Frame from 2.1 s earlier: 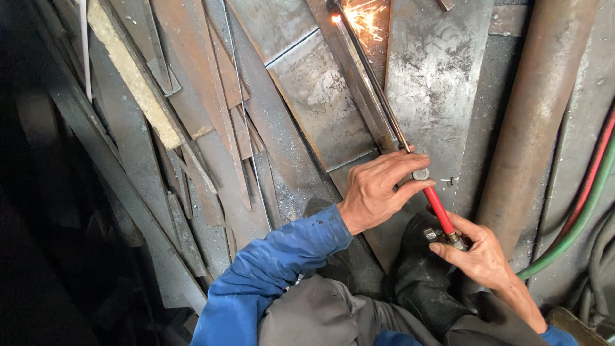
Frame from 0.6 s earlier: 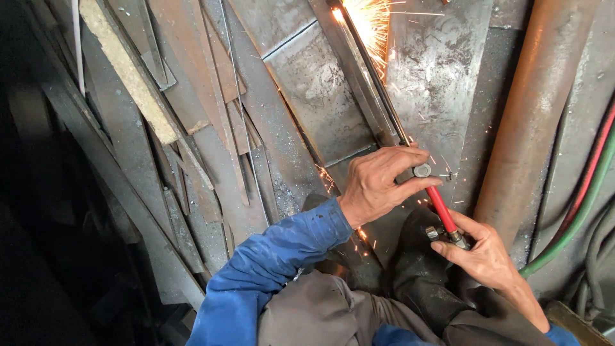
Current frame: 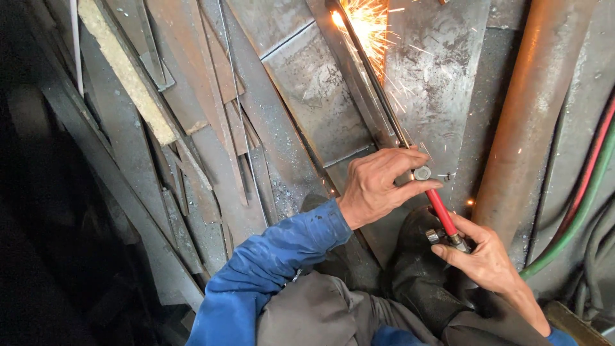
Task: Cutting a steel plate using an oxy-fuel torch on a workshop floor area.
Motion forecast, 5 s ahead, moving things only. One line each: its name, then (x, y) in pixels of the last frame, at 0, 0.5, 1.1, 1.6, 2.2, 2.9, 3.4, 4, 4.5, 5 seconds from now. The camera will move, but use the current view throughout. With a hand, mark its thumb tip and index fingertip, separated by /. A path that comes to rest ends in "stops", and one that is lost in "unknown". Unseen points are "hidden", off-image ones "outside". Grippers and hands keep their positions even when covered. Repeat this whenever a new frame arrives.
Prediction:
left hand: (434, 186)/(420, 161) (436, 188)/(421, 164) (436, 190)/(422, 167) (438, 190)/(422, 168) (438, 192)/(423, 169) (439, 193)/(423, 171) (440, 194)/(425, 172) stops
right hand: (437, 252)/(436, 215) (438, 255)/(438, 217) (441, 257)/(440, 219) (442, 258)/(441, 221) (444, 260)/(441, 222) (444, 262)/(442, 225) (446, 263)/(443, 225) stops

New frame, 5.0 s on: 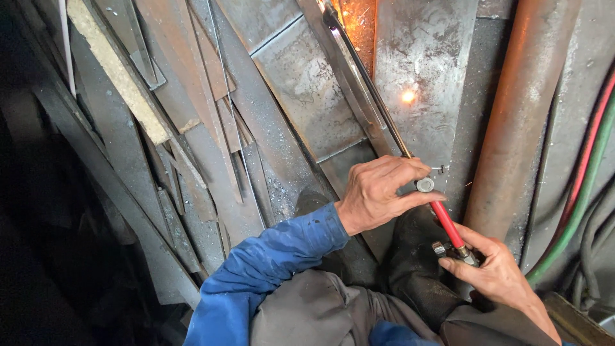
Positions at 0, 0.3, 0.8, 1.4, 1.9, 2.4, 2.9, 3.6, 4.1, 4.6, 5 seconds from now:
left hand: (437, 198)/(422, 176) (436, 197)/(421, 174) (426, 193)/(430, 169) (423, 193)/(429, 166) (425, 193)/(423, 169) (423, 195)/(430, 169) (421, 192)/(427, 166) (428, 191)/(422, 169) stops

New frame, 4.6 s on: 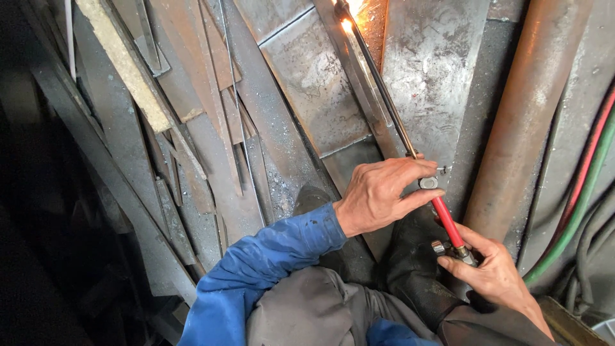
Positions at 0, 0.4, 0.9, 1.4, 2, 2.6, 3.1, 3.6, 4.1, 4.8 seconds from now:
left hand: (437, 196)/(429, 172) (437, 197)/(430, 173) (437, 198)/(429, 175) (438, 200)/(429, 176) (439, 200)/(430, 176) (438, 201)/(429, 178) (441, 204)/(433, 180) (441, 206)/(432, 182) stops
right hand: (443, 264)/(442, 226) (444, 264)/(443, 226) (445, 266)/(443, 229) (446, 268)/(444, 228) (445, 268)/(446, 229) (447, 270)/(447, 231) (446, 270)/(447, 233) (447, 274)/(448, 234) stops

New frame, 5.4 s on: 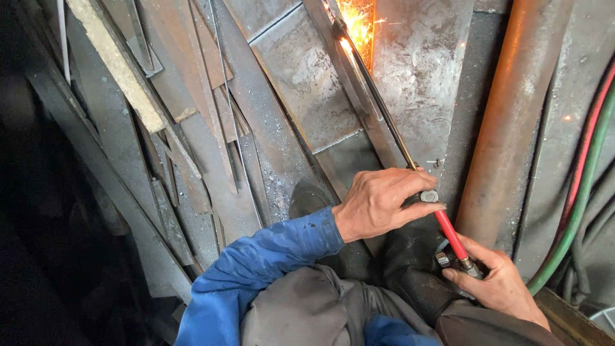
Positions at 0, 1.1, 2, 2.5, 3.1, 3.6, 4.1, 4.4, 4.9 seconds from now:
oxy-fuel cutting torch with red handle: (412, 165) (413, 167) (413, 169) (413, 171) (414, 173) (413, 174) stops
right hand: (447, 275)/(449, 235) (447, 278)/(446, 239) (447, 280)/(445, 242) (448, 282)/(447, 241) (446, 284)/(446, 245) (446, 285)/(447, 247) (448, 287)/(446, 249) stops

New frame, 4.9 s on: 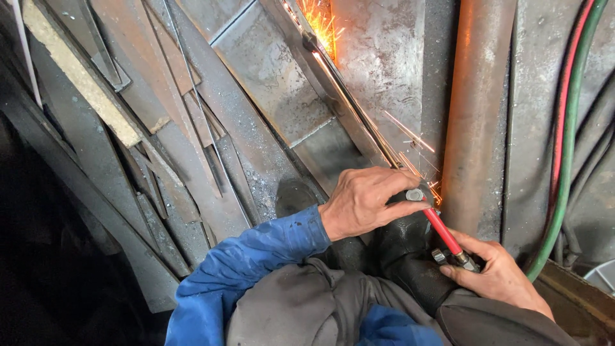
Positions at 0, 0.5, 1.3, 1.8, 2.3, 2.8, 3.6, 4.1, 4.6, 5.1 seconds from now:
oxy-fuel cutting torch with red handle: (394, 166) (395, 168) (396, 169) (397, 171) (397, 172) (399, 173) (400, 175) stops
left hand: (423, 208)/(413, 185) (422, 210)/(414, 187) (423, 212)/(414, 188) (425, 214)/(415, 190) (425, 215)/(417, 190) (426, 215)/(416, 192) (426, 216)/(419, 194) stops
right hand: (441, 271)/(437, 235) (442, 272)/(438, 236) (445, 275)/(440, 238) (442, 276)/(440, 242) (444, 276)/(441, 241) (445, 277)/(441, 242) (446, 279)/(444, 245) stops

